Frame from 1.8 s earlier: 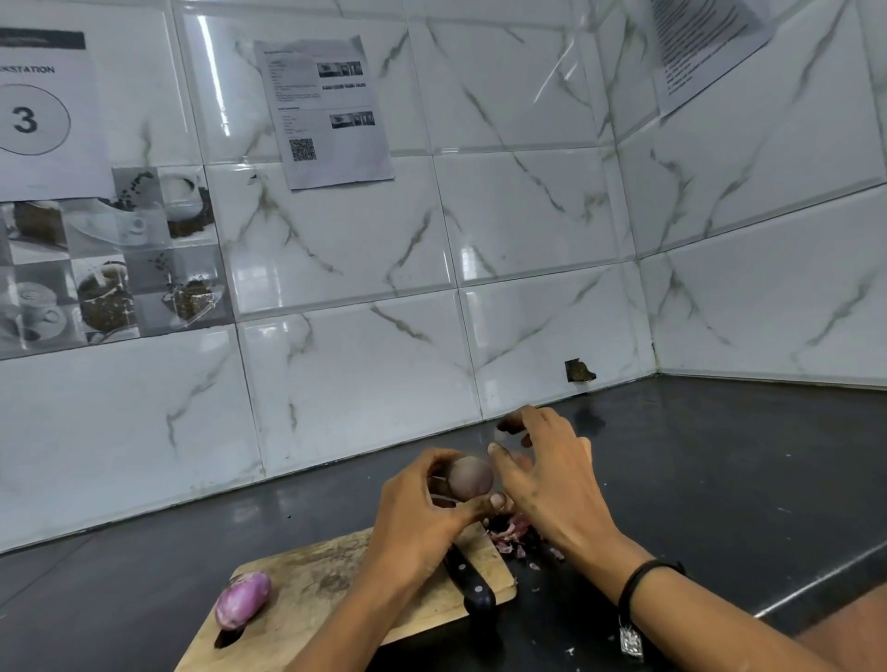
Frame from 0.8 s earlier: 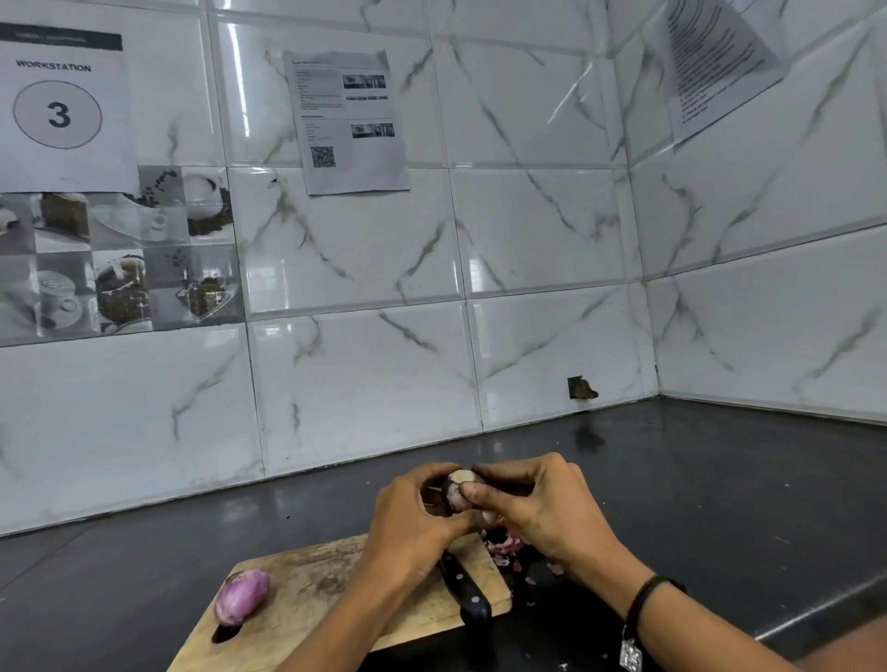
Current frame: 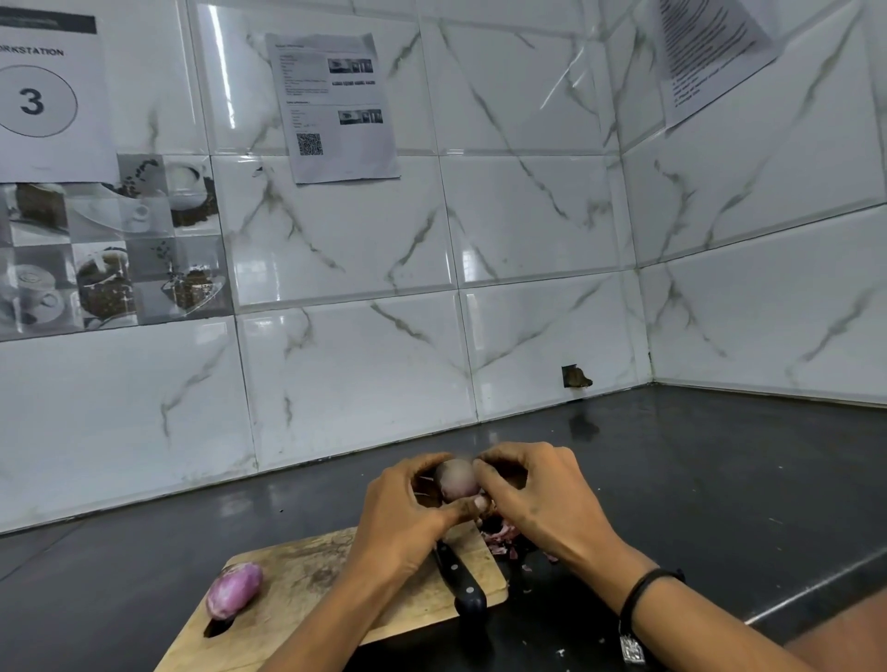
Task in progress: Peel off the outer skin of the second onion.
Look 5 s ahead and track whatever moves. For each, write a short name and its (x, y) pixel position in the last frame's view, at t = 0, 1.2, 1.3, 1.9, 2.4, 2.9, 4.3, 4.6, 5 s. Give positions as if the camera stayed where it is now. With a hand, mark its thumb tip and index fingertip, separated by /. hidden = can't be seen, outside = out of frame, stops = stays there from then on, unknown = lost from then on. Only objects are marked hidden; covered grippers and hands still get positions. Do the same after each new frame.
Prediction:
left hand: (490, 505)/(456, 457) (490, 521)/(462, 466) (491, 518)/(461, 463) (490, 517)/(462, 454) (496, 509)/(462, 457) (489, 512)/(459, 449) (475, 513)/(459, 457) (477, 505)/(455, 453) (479, 502)/(454, 452)
right hand: (480, 459)/(472, 473) (486, 482)/(476, 454) (489, 478)/(477, 458) (477, 458)/(472, 461) (487, 468)/(478, 443) (475, 462)/(472, 464) (473, 466)/(485, 466) (480, 475)/(479, 463) (469, 456)/(466, 459)

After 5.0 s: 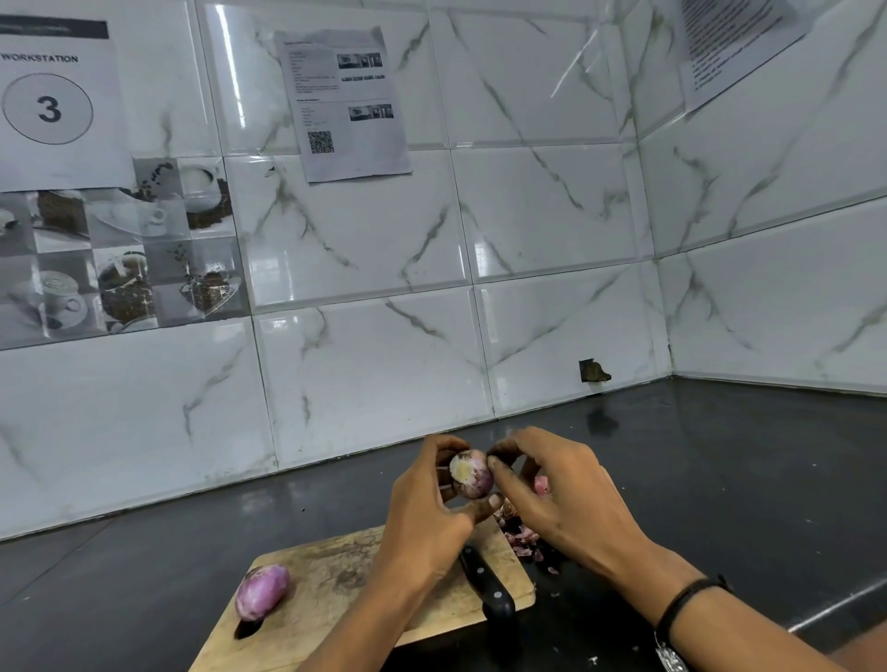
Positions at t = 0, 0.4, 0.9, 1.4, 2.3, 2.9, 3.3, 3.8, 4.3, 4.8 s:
left hand: (503, 503)/(476, 453) (515, 504)/(481, 456) (513, 508)/(482, 458) (520, 500)/(484, 454) (488, 495)/(484, 446) (480, 505)/(477, 446) (483, 511)/(481, 453) (498, 490)/(477, 445) (510, 505)/(480, 462) (512, 495)/(482, 448)
right hand: (492, 458)/(488, 460) (492, 461)/(485, 456) (498, 470)/(491, 450) (494, 468)/(489, 457) (472, 486)/(485, 455) (473, 490)/(500, 470) (474, 498)/(488, 486) (481, 466)/(495, 460) (498, 469)/(505, 470) (503, 450)/(495, 451)

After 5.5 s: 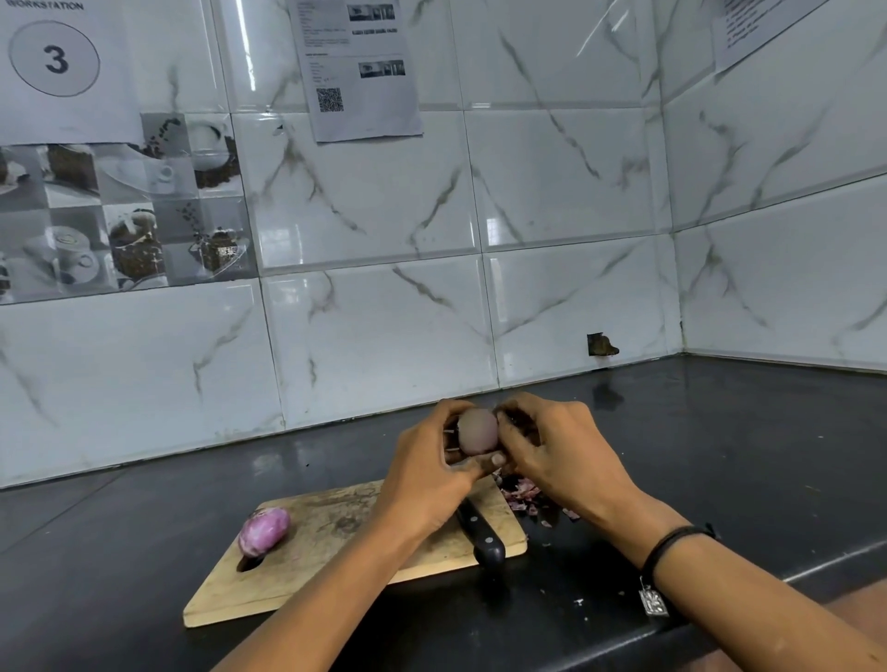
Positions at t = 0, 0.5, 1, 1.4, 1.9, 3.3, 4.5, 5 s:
small red onion with papery skin: (477, 431) (481, 424) (482, 442) (487, 445) (480, 422) (492, 423) (506, 429) (505, 434)
left hand: (511, 462)/(487, 415) (512, 456)/(491, 394) (493, 482)/(491, 407) (496, 487)/(496, 416) (500, 444)/(478, 406) (507, 438)/(482, 400) (492, 420)/(493, 403) (485, 438)/(490, 425)
right hand: (500, 418)/(494, 418) (498, 405)/(486, 407) (497, 431)/(493, 427) (501, 418)/(505, 428) (488, 441)/(481, 392) (479, 446)/(486, 403) (499, 394)/(503, 418) (505, 395)/(511, 426)

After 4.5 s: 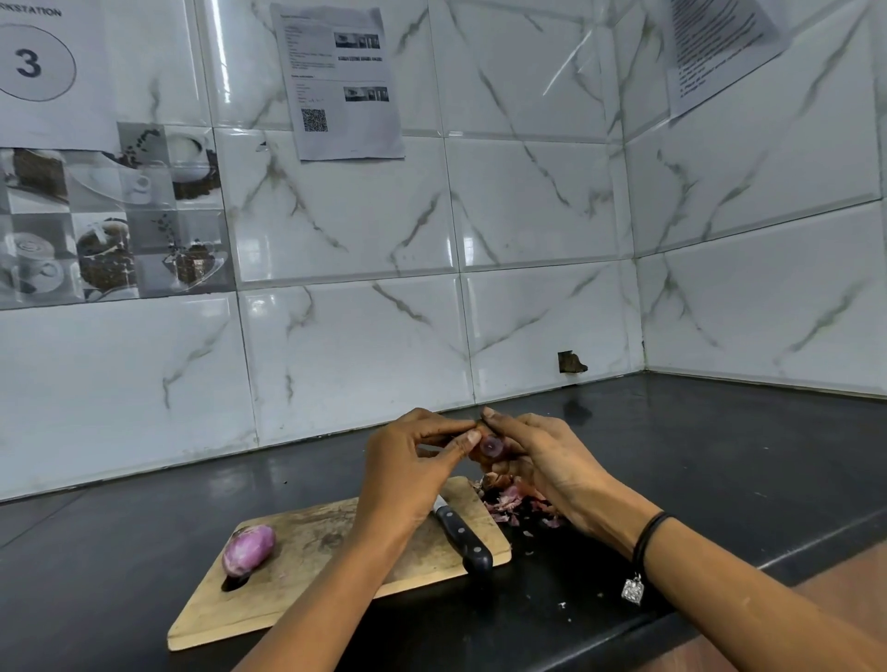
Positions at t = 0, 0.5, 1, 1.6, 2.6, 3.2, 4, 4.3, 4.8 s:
small red onion with papery skin: (489, 443) (488, 448) (490, 445) (477, 441) (474, 443) (492, 456) (496, 432) (504, 426) (517, 414)
left hand: (478, 435)/(479, 419) (470, 452)/(474, 440) (480, 443)/(483, 432) (482, 434)/(470, 441) (469, 438)/(466, 453) (503, 433)/(493, 459) (483, 451)/(488, 446) (493, 446)/(488, 435) (493, 440)/(487, 426)
right hand: (483, 409)/(485, 433) (489, 411)/(493, 440) (488, 406)/(487, 432) (484, 416)/(472, 417) (479, 421)/(480, 425) (489, 430)/(497, 443) (508, 409)/(494, 434) (504, 403)/(495, 426) (526, 394)/(505, 417)

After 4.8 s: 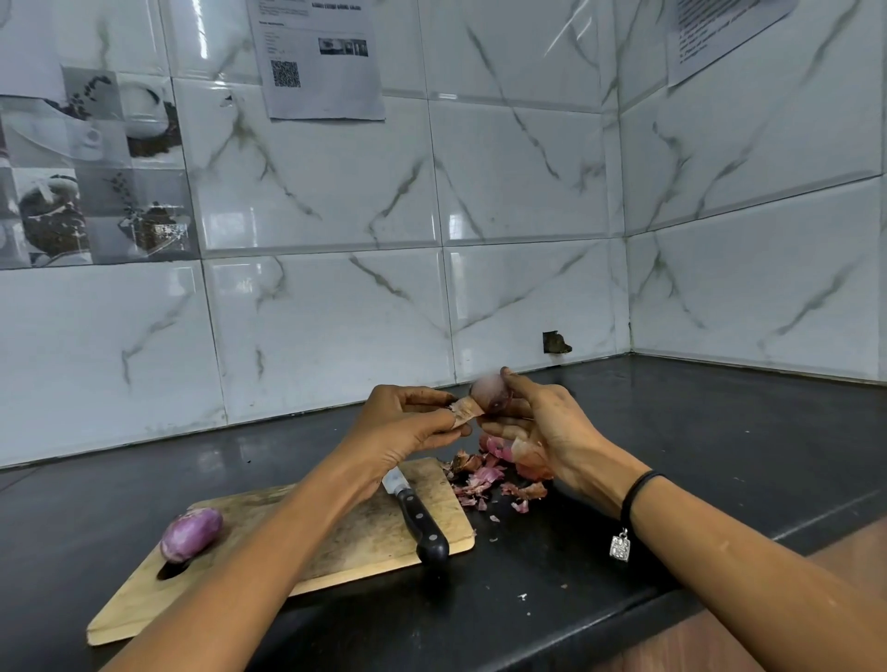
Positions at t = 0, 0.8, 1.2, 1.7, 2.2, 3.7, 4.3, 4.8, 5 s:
small red onion with papery skin: (491, 394) (510, 391) (500, 397) (489, 409) (486, 412) (511, 387) (510, 392) (499, 396) (496, 397)
left hand: (463, 421)/(459, 406) (456, 430)/(450, 416) (479, 415)/(479, 382) (495, 440)/(488, 381) (494, 445)/(480, 399) (471, 389)/(471, 381) (478, 406)/(486, 388) (494, 398)/(487, 393) (488, 391)/(479, 393)
right hand: (501, 372)/(479, 397) (524, 380)/(501, 399) (509, 383)/(491, 404) (490, 382)/(474, 420) (481, 383)/(474, 421) (509, 359)/(498, 400) (508, 362)/(490, 403) (497, 366)/(486, 410) (492, 366)/(483, 415)

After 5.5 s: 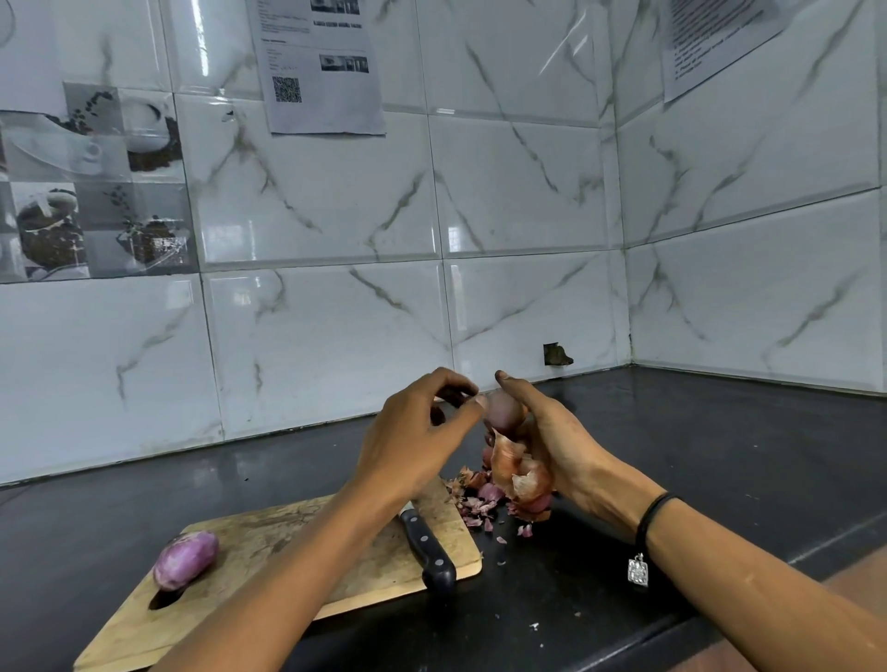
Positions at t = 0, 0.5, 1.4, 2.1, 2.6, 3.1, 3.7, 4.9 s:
small red onion with papery skin: (502, 410) (493, 410) (489, 419) (492, 417) (484, 408) (477, 400) (485, 414) (495, 409)
left hand: (487, 396)/(482, 394) (514, 432)/(488, 393) (506, 446)/(489, 402) (504, 444)/(484, 403) (511, 438)/(476, 414) (501, 417)/(481, 380) (481, 405)/(476, 392) (499, 421)/(475, 404)
right hand: (494, 375)/(487, 423) (487, 375)/(472, 402) (488, 388)/(460, 406) (497, 389)/(465, 411) (503, 382)/(470, 405) (497, 382)/(471, 400) (489, 393)/(472, 407) (512, 376)/(474, 412)

